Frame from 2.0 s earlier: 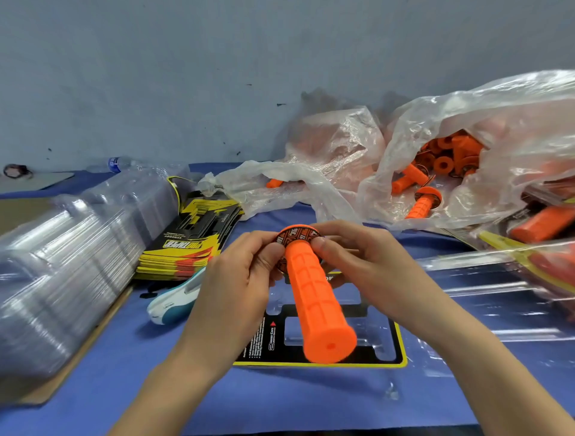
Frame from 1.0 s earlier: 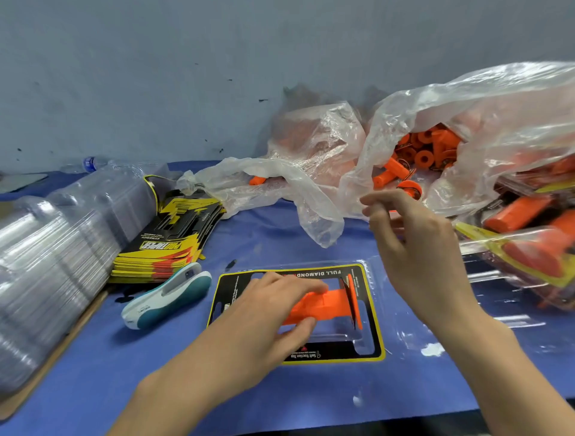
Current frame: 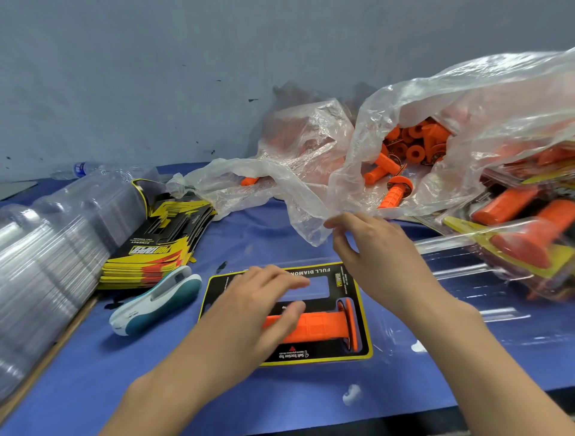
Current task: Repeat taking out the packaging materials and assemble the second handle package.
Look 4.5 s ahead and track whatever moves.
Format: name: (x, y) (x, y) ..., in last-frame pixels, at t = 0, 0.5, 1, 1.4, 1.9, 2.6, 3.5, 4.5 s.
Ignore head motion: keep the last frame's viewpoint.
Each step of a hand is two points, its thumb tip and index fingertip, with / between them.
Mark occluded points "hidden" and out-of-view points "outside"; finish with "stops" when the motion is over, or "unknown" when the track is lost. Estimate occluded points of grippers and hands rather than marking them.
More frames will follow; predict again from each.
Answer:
orange handlebar grip: (249, 181) (249, 181) (249, 181) (249, 181) (245, 178) (234, 171) (268, 255) (282, 288)
left hand: (306, 305)/(314, 284) (250, 214)/(245, 199) (252, 210)/(257, 212) (271, 222)/(269, 227) (263, 179)/(253, 186) (254, 181)/(239, 155) (229, 255)/(226, 276) (245, 273)/(240, 296)
right hand: (336, 230)/(325, 222) (300, 210)/(296, 201) (293, 203)/(286, 193) (271, 198)/(266, 199) (271, 216)/(270, 210) (247, 198)/(234, 163) (334, 231)/(324, 217) (331, 267)/(320, 262)

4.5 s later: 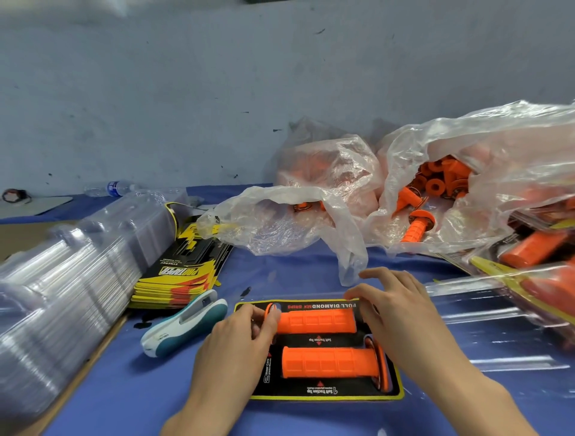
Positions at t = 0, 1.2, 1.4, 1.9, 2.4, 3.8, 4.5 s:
orange handlebar grip: (334, 363) (328, 341) (329, 333) (338, 332) (365, 315) (341, 298) (311, 286)
orange handlebar grip: (312, 321) (307, 313) (310, 306) (310, 304) (329, 302) (316, 321) (315, 307)
black and yellow printed card: (314, 346) (299, 325) (304, 320) (303, 320) (328, 316) (341, 333) (321, 301)
clear plastic clamshell: (404, 340) (316, 323) (302, 321) (304, 321) (332, 318) (345, 336) (329, 302)
left hand: (275, 303)/(268, 325) (217, 324)/(221, 344) (216, 320)/(224, 336) (322, 358)/(321, 359) (320, 361)/(311, 378) (304, 371)/(320, 374) (375, 340)/(368, 342)
right hand: (359, 302)/(346, 296) (370, 339)/(362, 324) (367, 378)/(350, 350) (396, 376)/(356, 353) (399, 352)/(389, 335) (380, 304)/(380, 283) (391, 358)/(393, 354)

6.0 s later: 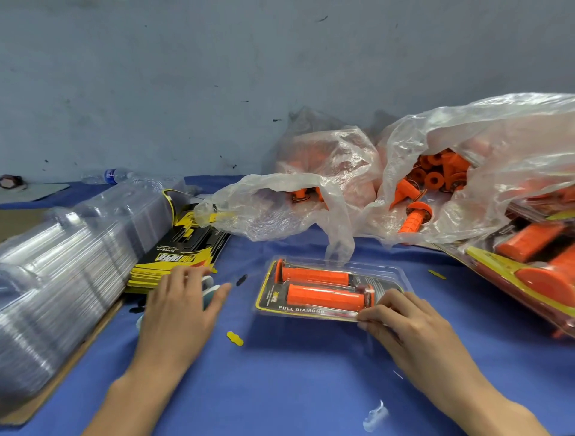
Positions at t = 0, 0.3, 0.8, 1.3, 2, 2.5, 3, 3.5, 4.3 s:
orange handlebar grip: (313, 275) (314, 277) (312, 276) (304, 268) (305, 269) (310, 281) (310, 303) (336, 302) (323, 309)
orange handlebar grip: (329, 298) (326, 302) (332, 302) (314, 293) (316, 295) (335, 307) (348, 313) (376, 302) (349, 288)
black and yellow printed card: (329, 291) (330, 295) (328, 293) (323, 287) (328, 288) (337, 298) (338, 311) (359, 304) (336, 299)
clear plastic clamshell: (332, 289) (333, 293) (331, 292) (325, 287) (330, 286) (338, 297) (340, 311) (360, 302) (337, 297)
teal and white stapler: (184, 304) (194, 299) (302, 338) (279, 311) (254, 316) (224, 308) (187, 326) stops
left hand: (227, 286)/(209, 279) (223, 298)/(193, 288) (307, 313)/(313, 310) (276, 278)/(292, 299) (256, 281)/(267, 299) (254, 298)/(227, 301) (278, 332)/(287, 327) (329, 336)/(320, 340) (328, 334)/(317, 345)
right hand: (366, 323)/(363, 321) (367, 327)/(359, 327) (359, 326)/(355, 328) (380, 331)/(382, 328) (397, 332)/(392, 324) (382, 345)/(363, 334) (393, 318)/(381, 322) (339, 357)/(344, 361) (356, 334)/(357, 340)

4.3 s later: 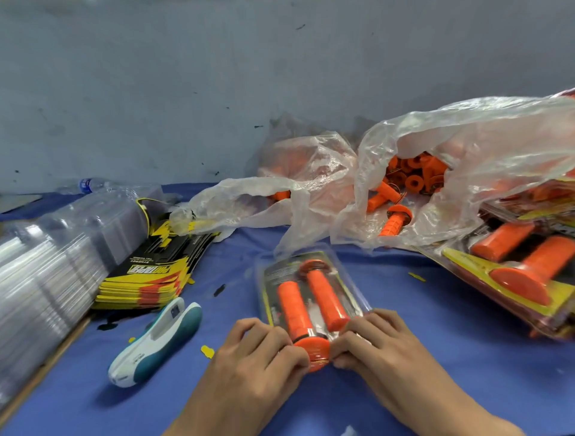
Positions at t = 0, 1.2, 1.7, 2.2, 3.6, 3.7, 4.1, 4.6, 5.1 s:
orange handlebar grip: (298, 319) (289, 308) (297, 312) (313, 311) (314, 304) (315, 303) (315, 302) (317, 306) (318, 307)
orange handlebar grip: (325, 296) (303, 285) (307, 283) (304, 280) (306, 278) (306, 276) (309, 276) stops
black and yellow printed card: (312, 307) (293, 295) (298, 297) (296, 298) (300, 293) (296, 291) (300, 292) stops
clear plastic clamshell: (313, 306) (294, 293) (300, 295) (296, 296) (300, 291) (296, 289) (300, 290) stops
teal and white stapler: (155, 343) (155, 343) (155, 343) (155, 343) (220, 313) (257, 347) (274, 373) (289, 353) (292, 355)
left hand: (303, 345)/(293, 357) (318, 358)/(299, 353) (332, 363)/(312, 355) (296, 330)/(292, 335) (233, 281)/(229, 288) (273, 303)/(274, 335) (298, 325)/(305, 364) (307, 311)/(313, 343) (307, 313)/(315, 343)
right hand: (333, 344)/(334, 350) (346, 335)/(329, 348) (354, 340)/(338, 350) (354, 346)/(362, 343) (337, 336)/(323, 332) (333, 332)/(324, 326) (333, 336)/(327, 328) (332, 337)/(323, 329) (333, 341)/(324, 332)

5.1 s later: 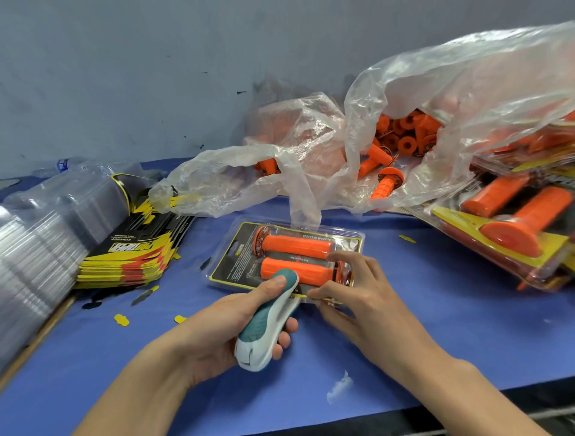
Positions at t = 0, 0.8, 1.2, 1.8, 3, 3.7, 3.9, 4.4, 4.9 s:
orange handlebar grip: (304, 272) (284, 269) (286, 269) (319, 273) (311, 254) (266, 239) (271, 243) (256, 245) (256, 242)
orange handlebar grip: (294, 245) (294, 245) (295, 245) (302, 250) (284, 277) (277, 262) (276, 265) (271, 269) (268, 266)
black and yellow printed card: (286, 260) (284, 260) (285, 259) (294, 268) (314, 289) (286, 252) (301, 259) (281, 259) (276, 258)
clear plastic clamshell: (286, 258) (284, 258) (285, 257) (294, 266) (316, 289) (288, 251) (304, 258) (283, 257) (278, 256)
teal and white stapler: (268, 319) (268, 324) (244, 327) (95, 306) (95, 306) (95, 306) (95, 306) (95, 306) (138, 319)
left hand: (290, 279)/(302, 308) (296, 279)/(302, 324) (284, 289)/(286, 333) (211, 285)/(205, 253) (297, 332)/(295, 325) (250, 273)/(251, 277) (261, 284)/(251, 285) (242, 292)/(226, 292) (201, 284)/(183, 267)
right hand: (319, 305)/(310, 297) (305, 304)/(290, 273) (301, 304)/(290, 273) (353, 303)/(329, 294) (344, 275)/(331, 261) (275, 266)/(273, 249) (296, 302)/(286, 292) (318, 283)/(333, 292) (326, 293)/(326, 293)

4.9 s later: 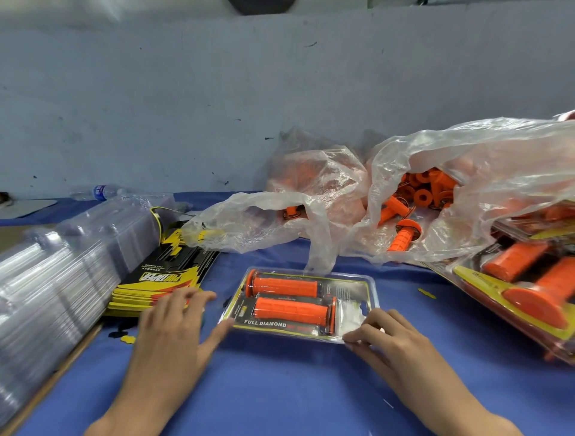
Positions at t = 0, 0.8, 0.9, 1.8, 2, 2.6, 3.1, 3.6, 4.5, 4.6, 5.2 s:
orange handlebar grip: (283, 287) (271, 285) (271, 284) (273, 285) (273, 285) (273, 285) (282, 283) (284, 282) (331, 318) (334, 321) (329, 345)
orange handlebar grip: (294, 311) (281, 309) (280, 308) (279, 310) (279, 311) (278, 311) (284, 308) (286, 303) (280, 299) (285, 302) (279, 340)
black and yellow printed card: (302, 304) (287, 303) (287, 302) (288, 302) (288, 303) (288, 303) (295, 304) (296, 298) (306, 305) (311, 309) (303, 336)
clear plastic clamshell: (304, 302) (289, 301) (289, 301) (290, 302) (289, 302) (289, 303) (296, 303) (298, 298) (306, 306) (310, 312) (303, 337)
teal and white stapler: (205, 364) (273, 394) (280, 389) (323, 363) (325, 364) (324, 367) (319, 370) (184, 330) (158, 334) stops
left hand: (230, 325)/(212, 304) (291, 352)/(288, 420) (303, 344)/(306, 407) (336, 314)/(344, 361) (339, 313)/(350, 365) (340, 316)/(351, 361) (338, 318)/(350, 364) (204, 338)/(173, 306) (254, 278)/(292, 292) (250, 275)/(286, 289) (245, 275)/(256, 278)
right hand: (350, 345)/(349, 345) (342, 344)/(345, 345) (340, 345)/(344, 346) (344, 349)/(348, 345) (347, 352)/(348, 346) (341, 367)/(327, 315) (341, 364)/(327, 315) (339, 328)/(338, 331) (357, 274)/(320, 282) (357, 277)/(324, 283) (330, 303)/(330, 333)

